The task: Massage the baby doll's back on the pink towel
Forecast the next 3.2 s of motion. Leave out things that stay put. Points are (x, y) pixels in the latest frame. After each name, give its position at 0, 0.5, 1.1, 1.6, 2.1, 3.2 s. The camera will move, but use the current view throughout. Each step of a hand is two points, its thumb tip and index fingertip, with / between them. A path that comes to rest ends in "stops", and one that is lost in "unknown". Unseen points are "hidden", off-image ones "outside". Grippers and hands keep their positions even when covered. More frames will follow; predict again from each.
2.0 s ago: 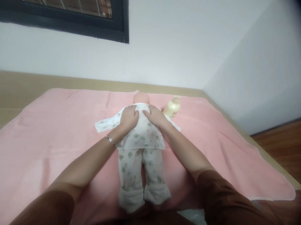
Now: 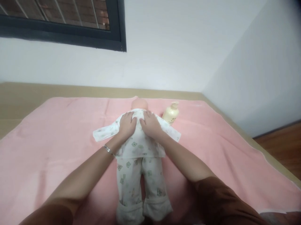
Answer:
left hand: (134, 117)/(135, 113) (134, 119)/(136, 115) (137, 121)/(136, 117) (135, 117)/(136, 119) (138, 121)/(138, 123) (135, 117)/(136, 116)
right hand: (141, 119)/(143, 112) (142, 119)/(144, 112) (141, 119)/(144, 111) (139, 123)/(142, 115) (143, 117)/(145, 116) (141, 120)/(141, 119)

